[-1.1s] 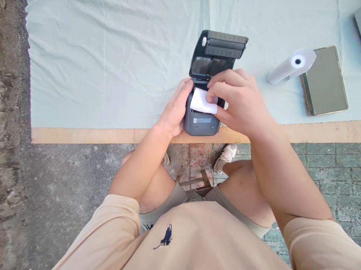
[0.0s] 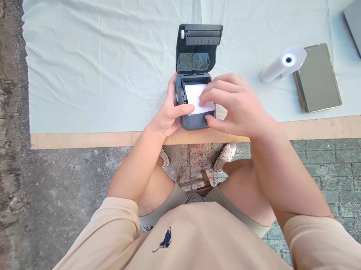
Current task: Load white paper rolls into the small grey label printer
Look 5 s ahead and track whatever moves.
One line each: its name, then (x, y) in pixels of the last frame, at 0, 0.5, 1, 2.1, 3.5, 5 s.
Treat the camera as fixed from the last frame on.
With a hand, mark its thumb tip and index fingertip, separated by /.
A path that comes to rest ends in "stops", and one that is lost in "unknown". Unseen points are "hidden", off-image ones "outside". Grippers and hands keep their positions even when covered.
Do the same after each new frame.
small grey label printer: (195, 101) (195, 102) (200, 105) (203, 102) (199, 100) (199, 101)
white paper roll with wide black core: (197, 97) (198, 101) (204, 120) (203, 115) hidden (248, 89)
white paper roll with narrow core: (280, 65) (280, 65) (280, 65) (280, 65) (280, 65) (280, 50)
left hand: (196, 107)/(184, 73) (200, 112)/(183, 69) (200, 125)/(182, 67) (187, 92)/(192, 74) (188, 93)/(190, 78) (189, 94)/(190, 78)
right hand: (207, 116)/(202, 109) (200, 117)/(207, 118) (222, 80)/(219, 58) (212, 112)/(214, 74) unknown

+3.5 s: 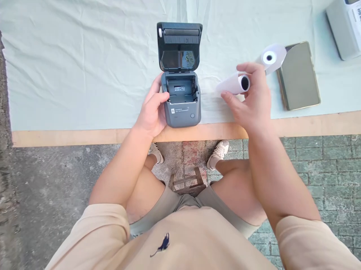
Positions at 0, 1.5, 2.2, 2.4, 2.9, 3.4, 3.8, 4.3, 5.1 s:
white paper roll with narrow core: (267, 60) (257, 48) (267, 45) (276, 44) (190, 98) (188, 95) (200, 60) (192, 61) (185, 89)

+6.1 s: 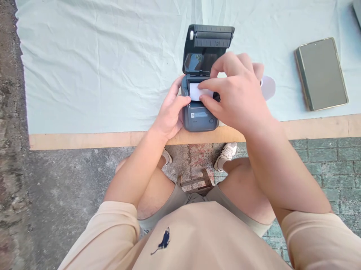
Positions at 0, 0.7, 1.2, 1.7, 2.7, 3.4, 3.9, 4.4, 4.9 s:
white paper roll with narrow core: (200, 92) (204, 94) (203, 101) (203, 104) (202, 125) (201, 120) (206, 108) (254, 70) (301, 75)
left hand: (192, 95)/(191, 76) (189, 90)/(194, 78) (183, 87)/(193, 77) (201, 115)/(194, 74) (199, 102)/(193, 77) (184, 94)/(188, 73) (195, 99)/(197, 75) (189, 88)/(192, 75) (188, 86)/(194, 74)
right hand: (201, 92)/(203, 99) (215, 92)/(202, 90) (203, 113)/(201, 110) (201, 119)/(205, 122) (202, 109)/(196, 83) (212, 115)/(208, 84) (210, 102)/(204, 99) (262, 80)/(265, 35) (292, 77)/(312, 49)

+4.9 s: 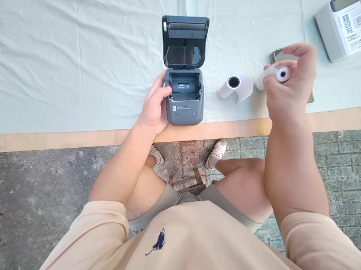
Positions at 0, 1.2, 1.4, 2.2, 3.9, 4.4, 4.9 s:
white paper roll with wide black core: (232, 86) (236, 76) (229, 80) (192, 86) (191, 103) (190, 116) (189, 114)
left hand: (172, 84)/(178, 72) (173, 88)/(179, 71) (174, 88)/(179, 71) (170, 86)/(177, 73) (185, 112)/(178, 72) (181, 102)/(181, 75) (170, 94)/(175, 70)
right hand: (267, 78)/(282, 54) (218, 96)/(229, 61) (209, 95)/(221, 79) (194, 91)/(197, 90) (201, 74)/(199, 53) (182, 111)/(186, 76) (198, 115)/(192, 77)

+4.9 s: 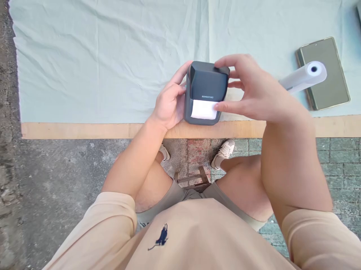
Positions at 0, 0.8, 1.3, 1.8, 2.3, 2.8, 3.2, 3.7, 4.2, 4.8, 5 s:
white paper roll with wide black core: (204, 110) (212, 100) (273, 56) (254, 78) (245, 84) stops
white paper roll with narrow core: (302, 77) (302, 77) (302, 77) (302, 77) (306, 73) (219, 79) (206, 87) (205, 97) (209, 111) stops
left hand: (186, 88)/(194, 62) (201, 95)/(204, 67) (197, 88)/(200, 67) (197, 88)/(200, 66) (198, 86)/(203, 67) (197, 89)/(200, 67) (197, 91)/(198, 67) (208, 104)/(201, 67) (202, 116)/(196, 65) (189, 85)/(198, 67) (190, 88)/(196, 67)
right hand: (215, 111)/(213, 70) (215, 97)/(207, 87) (274, 58)/(262, 50) (243, 92)/(257, 67) (289, 80)/(322, 68) (221, 83)/(214, 77) (213, 87)/(210, 92) (202, 108)/(213, 112) (222, 79)/(225, 56) (212, 98)/(210, 78) (218, 105)/(214, 81)

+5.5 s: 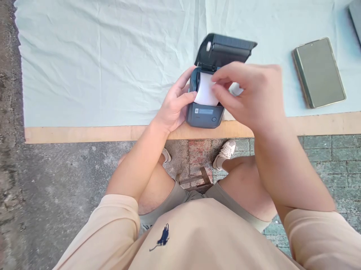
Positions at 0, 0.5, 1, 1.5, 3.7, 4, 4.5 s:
white paper roll with wide black core: (236, 89) (236, 89) (236, 89) (236, 89) (266, 62) (219, 84) (213, 101)
white paper roll with narrow core: (207, 89) (208, 93) (210, 92) (208, 100) hidden (287, 70) (287, 70)
left hand: (198, 90)/(200, 66) (197, 94)/(201, 67) (206, 107)/(199, 69) (185, 77)/(203, 70) (201, 96)/(204, 75) (200, 96)/(203, 75) (200, 92)/(207, 75)
right hand: (219, 87)/(217, 90) (216, 90)/(210, 89) (217, 86)/(212, 88) (207, 98)/(218, 110) (262, 67)/(275, 35) (221, 98)/(219, 77) (206, 107)/(208, 109)

